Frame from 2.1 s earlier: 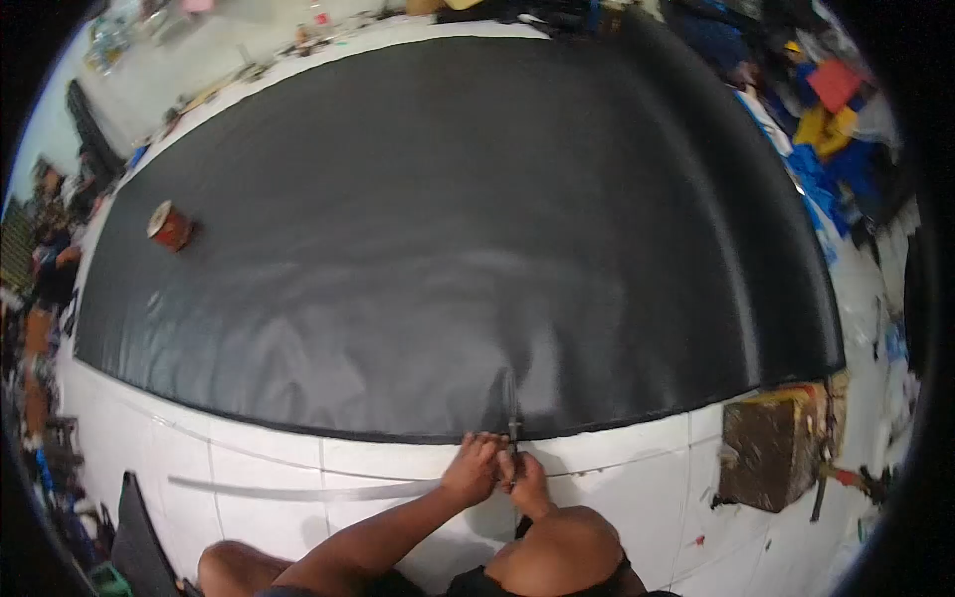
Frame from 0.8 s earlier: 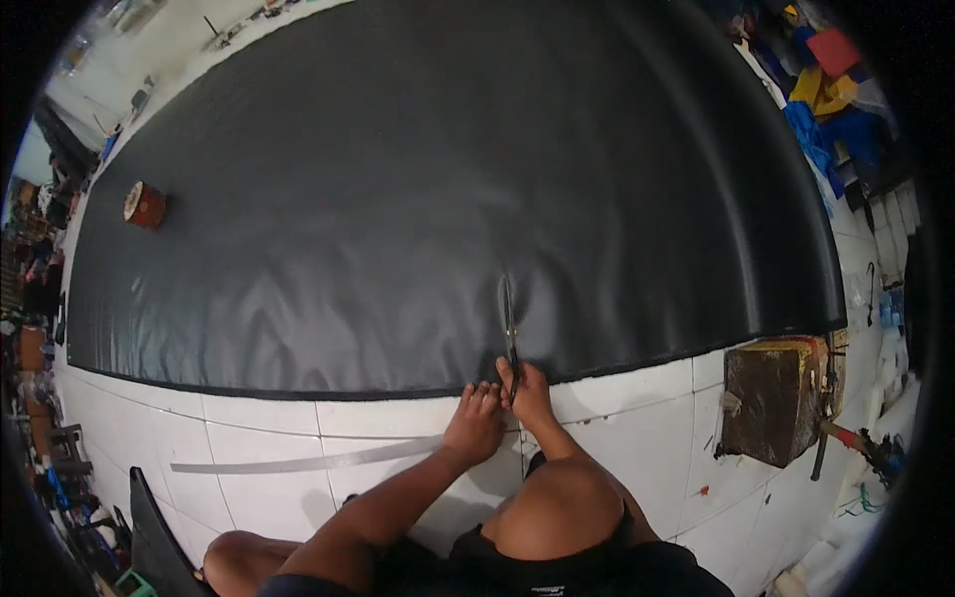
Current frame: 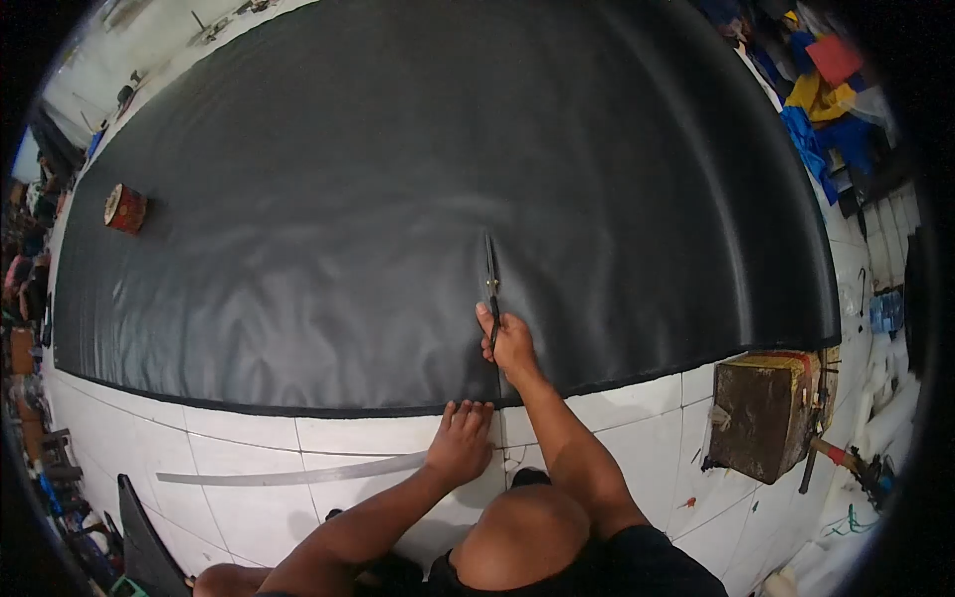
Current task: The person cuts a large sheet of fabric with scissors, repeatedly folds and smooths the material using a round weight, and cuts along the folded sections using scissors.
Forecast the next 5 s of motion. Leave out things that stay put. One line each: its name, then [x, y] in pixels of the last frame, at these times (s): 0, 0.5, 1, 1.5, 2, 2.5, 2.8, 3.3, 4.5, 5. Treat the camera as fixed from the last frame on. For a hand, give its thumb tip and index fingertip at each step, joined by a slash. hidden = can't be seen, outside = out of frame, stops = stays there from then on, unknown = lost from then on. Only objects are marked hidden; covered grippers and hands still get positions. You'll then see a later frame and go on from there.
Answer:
large black-handled scissors: [492, 288] [487, 242] [481, 174] [472, 126] [472, 125] [472, 120] [468, 98] [461, 63] [455, 35] [455, 31]
left hand: [491, 446]/[487, 406] [513, 442]/[507, 392] [509, 439]/[503, 394] [509, 444]/[504, 395] [476, 199]/[446, 169] [479, 201]/[444, 172] [480, 208]/[445, 181] [481, 210]/[448, 185] [482, 216]/[447, 185] [428, 78]/[416, 73]
right hand: [479, 306]/[486, 332] [476, 254]/[484, 282] [468, 177]/[475, 207] [458, 129]/[465, 154] [461, 129]/[465, 154] [463, 128]/[469, 149] [458, 105]/[467, 124] [449, 67]/[457, 88] [446, 33]/[452, 54] [446, 32]/[453, 50]

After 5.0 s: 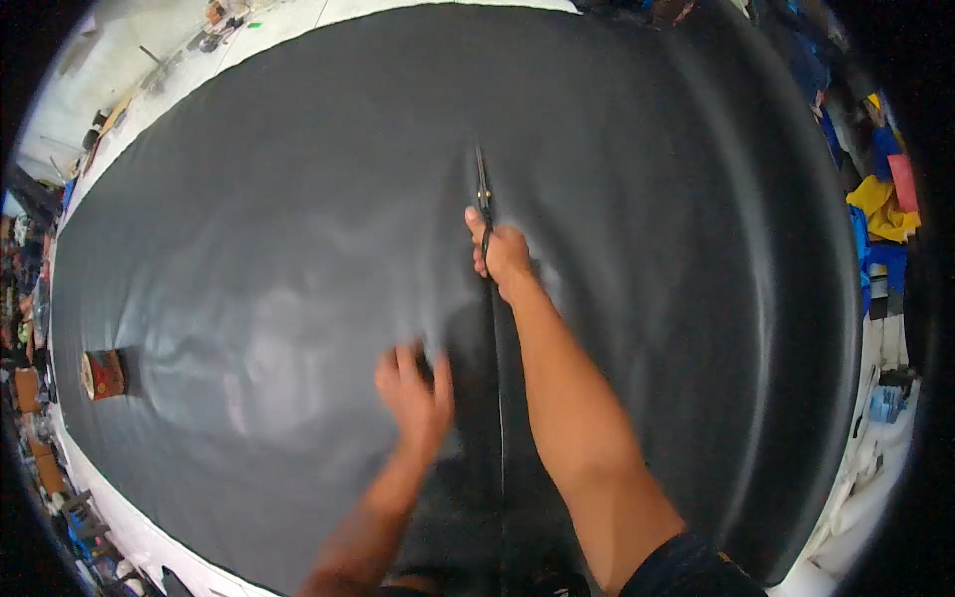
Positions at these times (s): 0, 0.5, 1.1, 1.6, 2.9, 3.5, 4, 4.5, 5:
large black-handled scissors: [485, 203] [482, 196] [473, 102] [465, 50] [626, 432] [630, 423] outside outside outside
large black fabric sheet: [560, 269] [560, 269] [560, 269] [560, 269] [560, 269] [560, 269] [560, 269] [560, 269] [696, 469]
left hand: [439, 359]/[418, 342] [440, 239]/[410, 211] unknown
right hand: [468, 210]/[479, 251] [465, 209]/[474, 244] [457, 106]/[468, 136] [450, 52]/[459, 76] [599, 441]/[634, 426] [603, 463]/[639, 444] outside outside outside/[548, 596]

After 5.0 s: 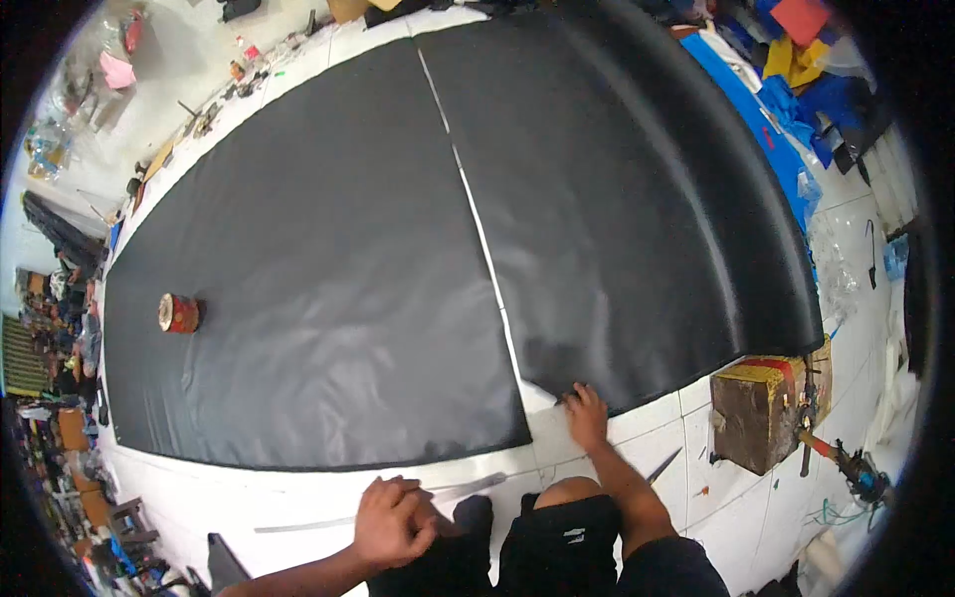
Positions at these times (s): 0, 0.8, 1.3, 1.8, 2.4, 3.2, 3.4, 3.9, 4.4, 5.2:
large black fabric sheet: [619, 209] [681, 44] outside outside [194, 4] [80, 139] [66, 153] [59, 242] [127, 269] [187, 268]
left hand: [428, 524]/[426, 497] [648, 28]/[599, 37] outside outside [177, 11]/[189, 15] [91, 148]/[100, 145] [81, 162]/[90, 157] [58, 221]/[65, 211] [107, 215]/[117, 218] [187, 220]/[194, 215]
right hand: [567, 405]/[567, 394] [814, 347]/[803, 313] [702, 5]/[713, 38] unknown

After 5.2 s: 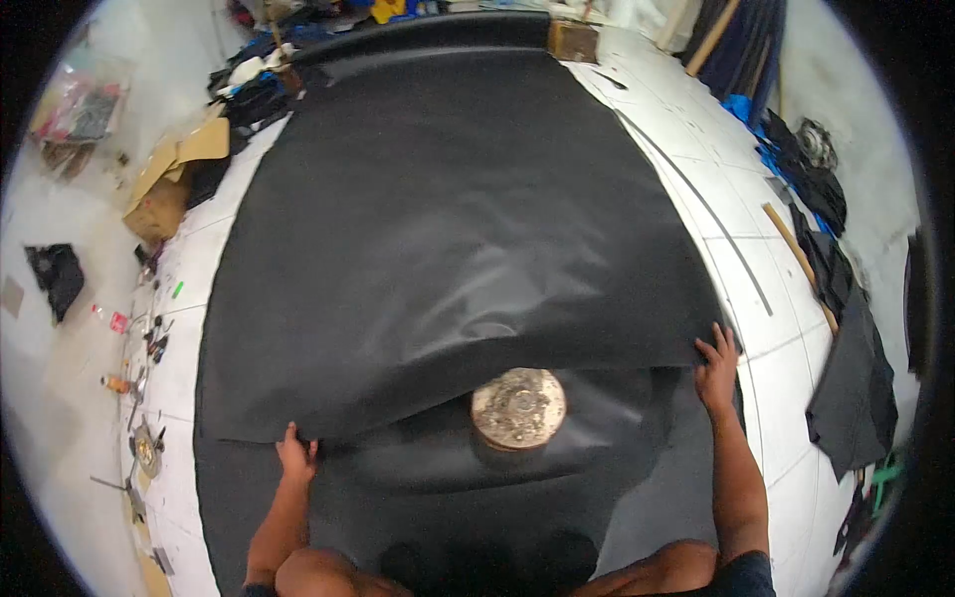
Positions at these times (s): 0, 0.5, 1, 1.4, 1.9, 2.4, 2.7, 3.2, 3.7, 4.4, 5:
large black fabric sheet: [455, 239] [447, 228] [458, 240] [492, 273] [511, 273] [513, 269] [511, 271] [513, 276] [520, 283] [461, 341] [394, 303]
round red can weight: [518, 410] [509, 411] [518, 438] [512, 533] [516, 540] stops
left hand: [299, 425]/[294, 426] [317, 411]/[333, 414] [343, 412]/[354, 415] [351, 436]/[350, 439] [351, 450]/[348, 455] [346, 461]/[348, 470] [348, 464]/[348, 470] [346, 464]/[342, 467] [349, 466]/[341, 469] [357, 469]/[360, 475] [244, 462]/[246, 470]
right hand: [706, 370]/[701, 343] [520, 427]/[536, 387] [512, 464]/[520, 437] [511, 548]/[518, 524] [549, 510]/[560, 488] [694, 409]/[712, 399] unknown

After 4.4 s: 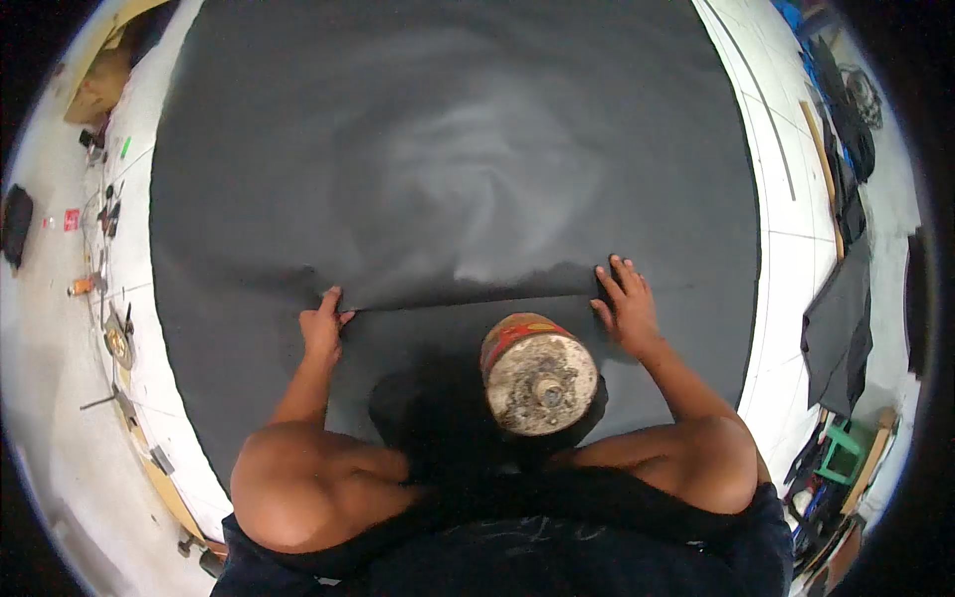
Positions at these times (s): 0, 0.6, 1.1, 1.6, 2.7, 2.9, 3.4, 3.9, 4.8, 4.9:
large black fabric sheet: [455, 134] [309, 114] [319, 110] [403, 56] [423, 23] stops
round red can weight: [537, 378] [537, 378] [537, 378] [537, 378] [569, 243] [565, 237] stops
left hand: [335, 287]/[340, 294] [209, 311]/[213, 320] [211, 303]/[200, 315] [373, 306]/[354, 264] [373, 319]/[360, 257] [373, 314]/[364, 255] [748, 518]/[599, 474] [852, 363]/[768, 366] unknown
right hand: [597, 303]/[600, 268] [599, 314]/[601, 266] [594, 307]/[599, 266] [561, 328]/[571, 287] [575, 239]/[599, 232] [578, 233]/[597, 210] [792, 505]/[777, 474] unknown

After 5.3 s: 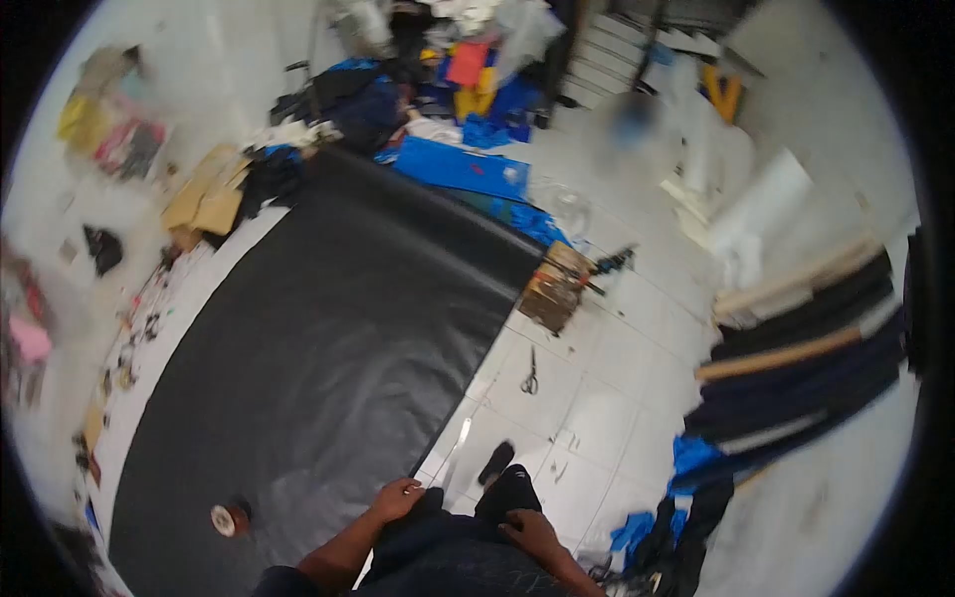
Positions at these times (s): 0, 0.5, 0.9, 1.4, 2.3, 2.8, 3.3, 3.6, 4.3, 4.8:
large black-handled scissors: [531, 373] [531, 373] [531, 373] [533, 372] [485, 398] [479, 402] [476, 401] [467, 396] [459, 393] [450, 386]
left hand: [423, 492]/[417, 487] [524, 488]/[521, 487] [587, 518]/[592, 523] [460, 405]/[454, 395] [462, 399]/[459, 397] [462, 397]/[460, 395] [462, 397]/[460, 396] [462, 398]/[460, 397] [469, 406]/[458, 398] [470, 409]/[459, 400]
right hand: [499, 529]/[505, 519] [574, 414]/[581, 412] [548, 380]/[550, 394] [524, 388]/[532, 383] [492, 403]/[498, 407] [485, 409]/[492, 410] [484, 410]/[492, 411] [475, 405]/[482, 408] [464, 400]/[472, 402] [456, 394]/[463, 397]

